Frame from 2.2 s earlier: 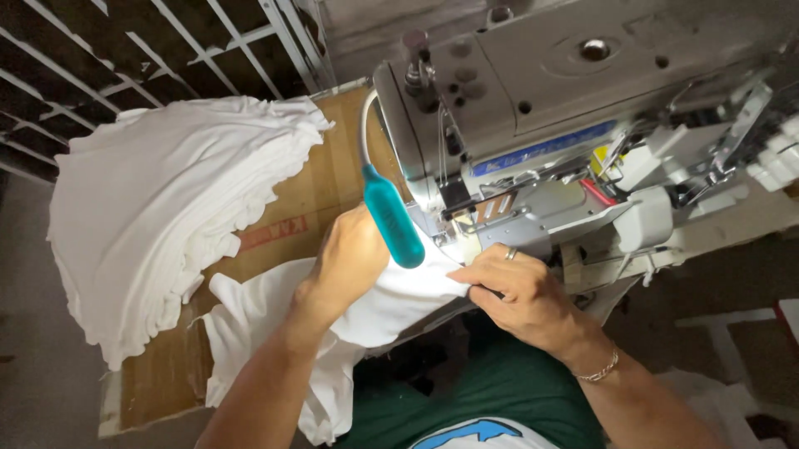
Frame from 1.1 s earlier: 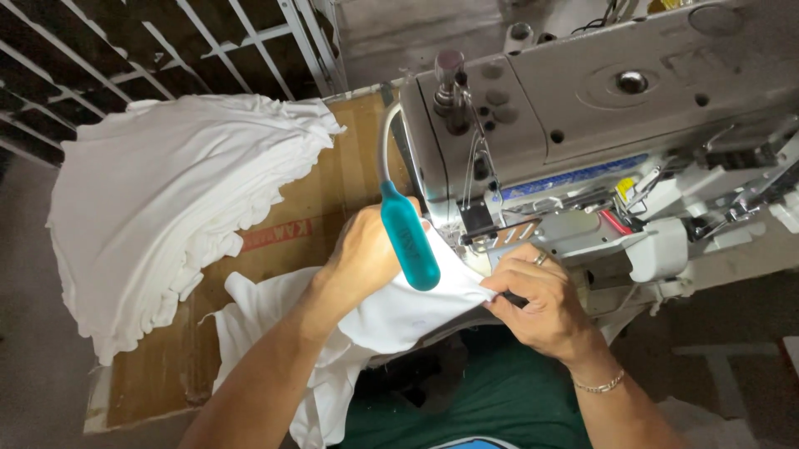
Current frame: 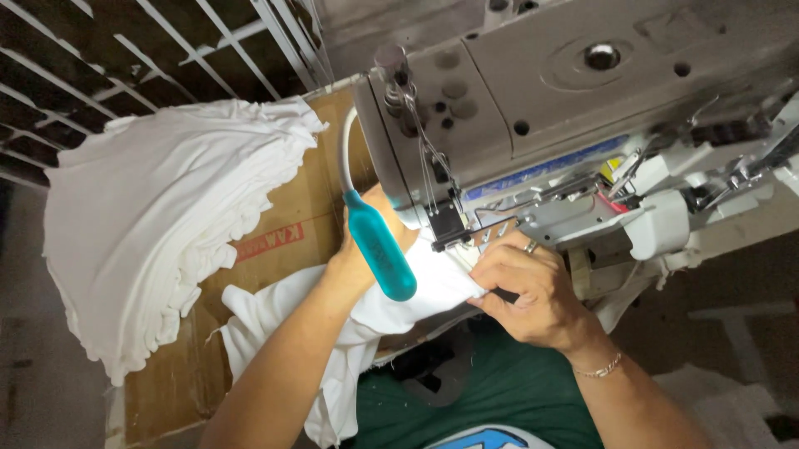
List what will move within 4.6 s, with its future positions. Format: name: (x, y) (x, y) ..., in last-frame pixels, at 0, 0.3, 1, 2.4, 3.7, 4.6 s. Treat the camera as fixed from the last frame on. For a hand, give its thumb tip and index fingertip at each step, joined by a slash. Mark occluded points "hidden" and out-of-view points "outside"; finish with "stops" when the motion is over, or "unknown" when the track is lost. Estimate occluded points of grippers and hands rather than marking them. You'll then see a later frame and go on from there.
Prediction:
white garment: (368, 312) (367, 313) (344, 324) (344, 355) (349, 376) (347, 378)
left hand: (399, 212)/(398, 186) (410, 214)/(409, 197) (266, 326)/(261, 314) (410, 285)/(398, 279) (400, 322)/(387, 318) (407, 308)/(383, 315)
right hand: (465, 287)/(478, 295) (465, 289)/(475, 300) (448, 361)/(493, 349) (450, 289)/(461, 311) (459, 373)/(479, 368) (441, 336)/(455, 341)

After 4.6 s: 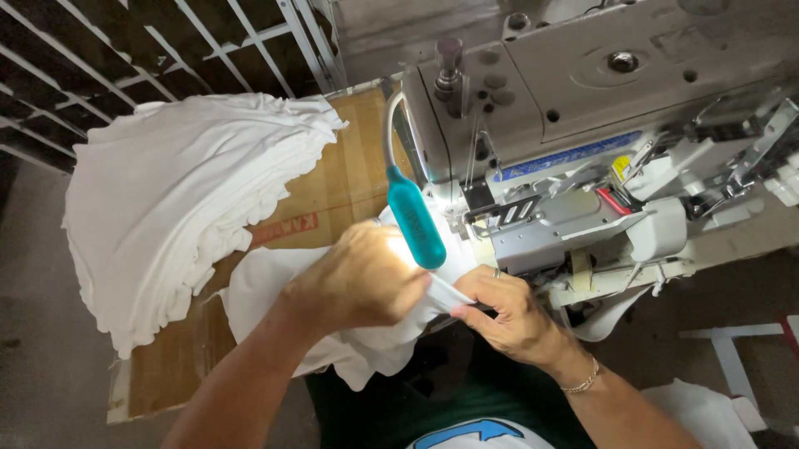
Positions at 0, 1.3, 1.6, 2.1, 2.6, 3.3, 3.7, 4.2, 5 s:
white garment: (362, 339) (357, 346) (351, 350) (319, 295) (309, 295) (301, 300) (305, 296) (305, 295) (311, 298)
left hand: (421, 277)/(399, 282) (428, 307)/(422, 289) (452, 308)/(441, 296) (436, 276)/(444, 265) (428, 272)/(438, 256) (425, 266)/(426, 258) (426, 261)/(426, 257) (421, 249)/(427, 241) (425, 251)/(423, 239)
right hand: (451, 305)/(463, 312) (453, 311)/(461, 314) (451, 311)/(459, 311) (467, 283)/(461, 281) (458, 273)/(454, 272) (465, 261)/(462, 262) (465, 259)/(462, 259) (465, 249)/(461, 251) (465, 257)/(464, 252)

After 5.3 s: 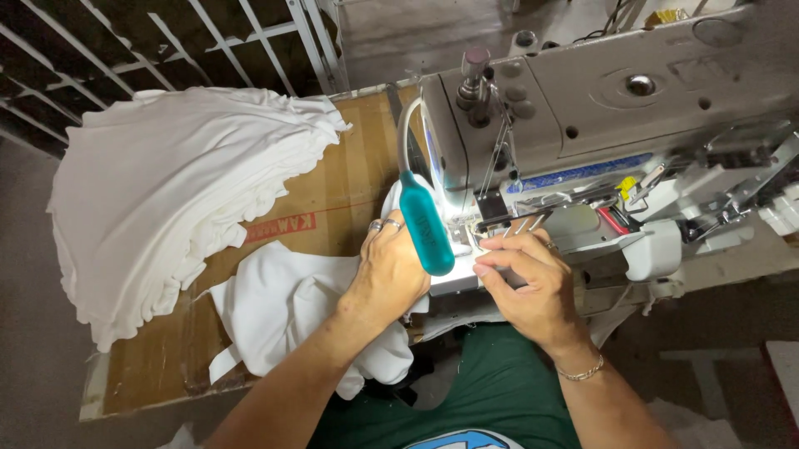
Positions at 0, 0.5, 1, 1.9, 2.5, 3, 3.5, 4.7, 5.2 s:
white garment: (312, 299) (314, 304) (338, 311) (313, 327) (281, 352) outside (251, 389) (267, 275) (263, 278)
left hand: (423, 250)/(427, 239) (377, 307)/(404, 286) (417, 357)/(423, 352) (308, 390)/(304, 380) (268, 408)/(279, 392) outside unknown
right hand: (476, 262)/(477, 264) (481, 314)/(461, 304) (443, 309)/(444, 329) (404, 365)/(404, 377) (321, 432)/(315, 400) outside (458, 441)/(405, 410) (425, 322)/(395, 291) (405, 315)/(398, 299)

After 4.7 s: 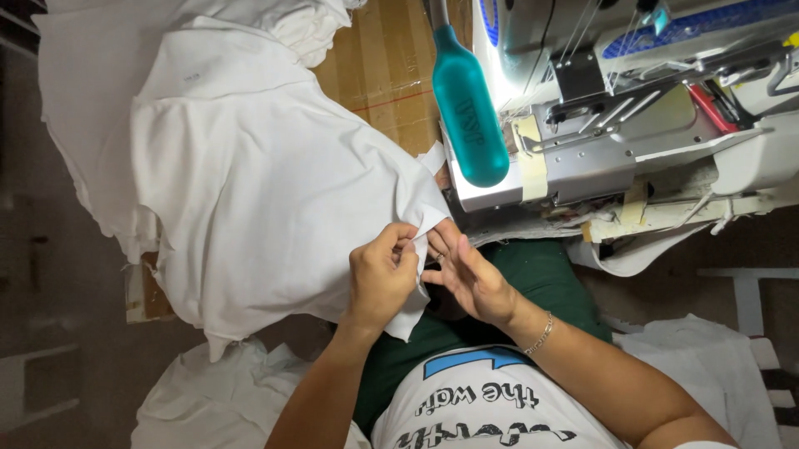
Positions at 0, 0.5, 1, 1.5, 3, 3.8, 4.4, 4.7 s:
white garment: (281, 193) (278, 197) (272, 204) (261, 204) (261, 195) (249, 191) (323, 206) (326, 192)
left hand: (406, 246)/(413, 238) (394, 244)/(397, 233) (297, 289)/(300, 271) (370, 291)/(391, 249) (342, 257)/(335, 264) (350, 202)/(360, 202) (485, 114)/(467, 114) (463, 101)/(457, 90)
right hand: (458, 244)/(423, 212) (434, 237)/(427, 220) (466, 247)/(451, 237) (394, 279)/(391, 268) (384, 255)/(387, 251) (428, 243)/(425, 249) (547, 207)/(531, 183) (533, 202)/(529, 167)

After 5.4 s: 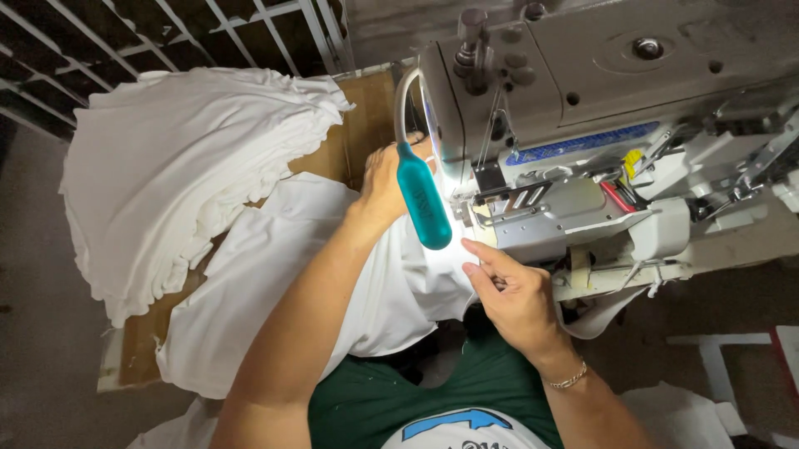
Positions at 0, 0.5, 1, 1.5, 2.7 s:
white garment: (287, 268) (329, 281) (330, 293) (325, 269) (328, 266)
left hand: (436, 164)/(427, 162) (347, 334)/(359, 320) (311, 378)/(326, 356) (394, 326)/(399, 321) (386, 318)/(389, 327)
right hand: (471, 267)/(467, 242) (486, 316)/(486, 313) (399, 356)/(391, 324) (406, 366)/(417, 366) (418, 328)/(412, 332)

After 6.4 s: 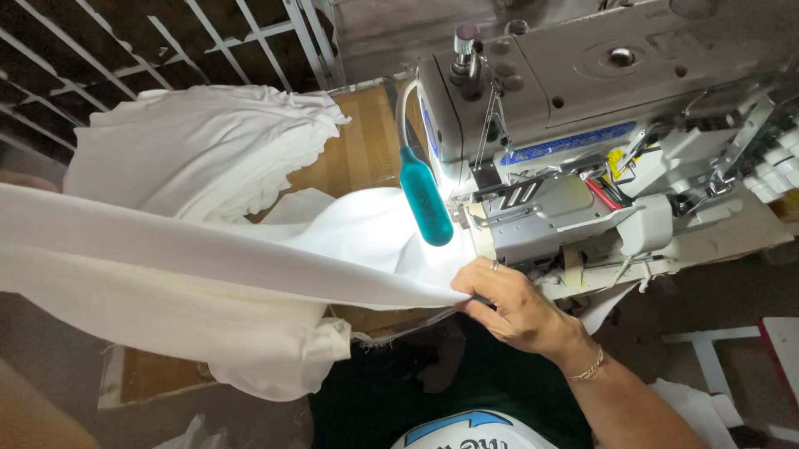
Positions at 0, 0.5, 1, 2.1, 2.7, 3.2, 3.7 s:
white garment: (275, 281) (292, 269) (329, 264) (345, 277) (351, 280) (357, 283) (362, 290)

